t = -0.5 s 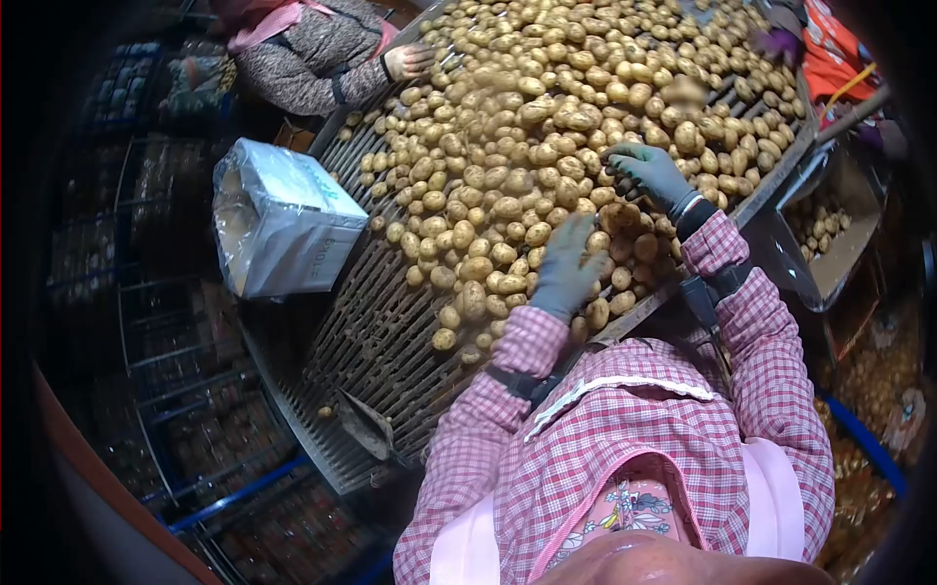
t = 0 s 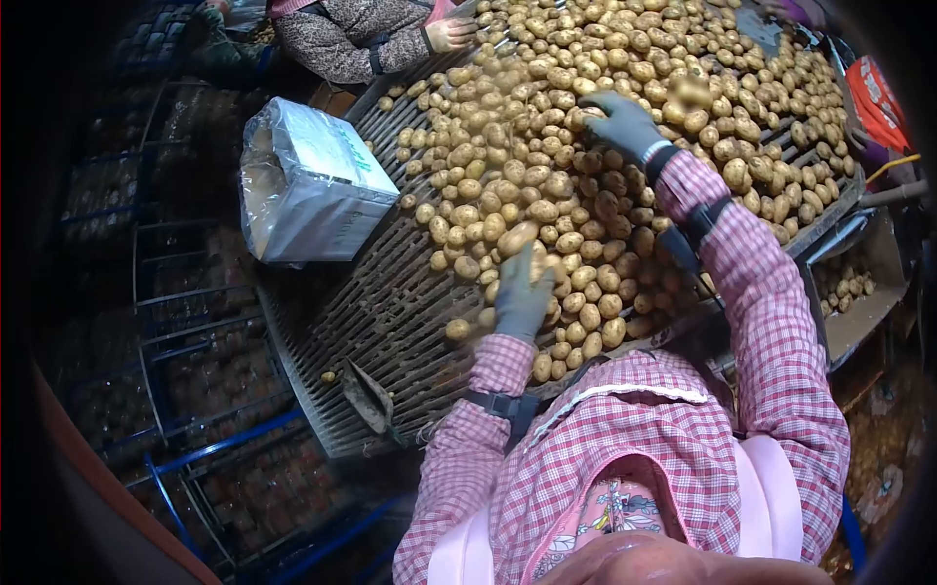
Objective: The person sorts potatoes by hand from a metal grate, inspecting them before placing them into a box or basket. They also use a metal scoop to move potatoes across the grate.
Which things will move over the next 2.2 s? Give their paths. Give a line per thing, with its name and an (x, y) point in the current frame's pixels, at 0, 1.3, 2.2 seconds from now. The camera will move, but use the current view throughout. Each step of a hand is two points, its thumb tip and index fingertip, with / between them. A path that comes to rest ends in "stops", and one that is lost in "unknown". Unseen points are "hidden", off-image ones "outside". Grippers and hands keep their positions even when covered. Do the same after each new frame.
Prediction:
brownish potato: hidden (645, 225) (620, 311)
left hand: (552, 269)/(530, 243) (394, 228)/(409, 227) (453, 318)/(448, 310)
right hand: (591, 120)/(586, 103) (646, 199)/(627, 201) (604, 299)/(581, 288)

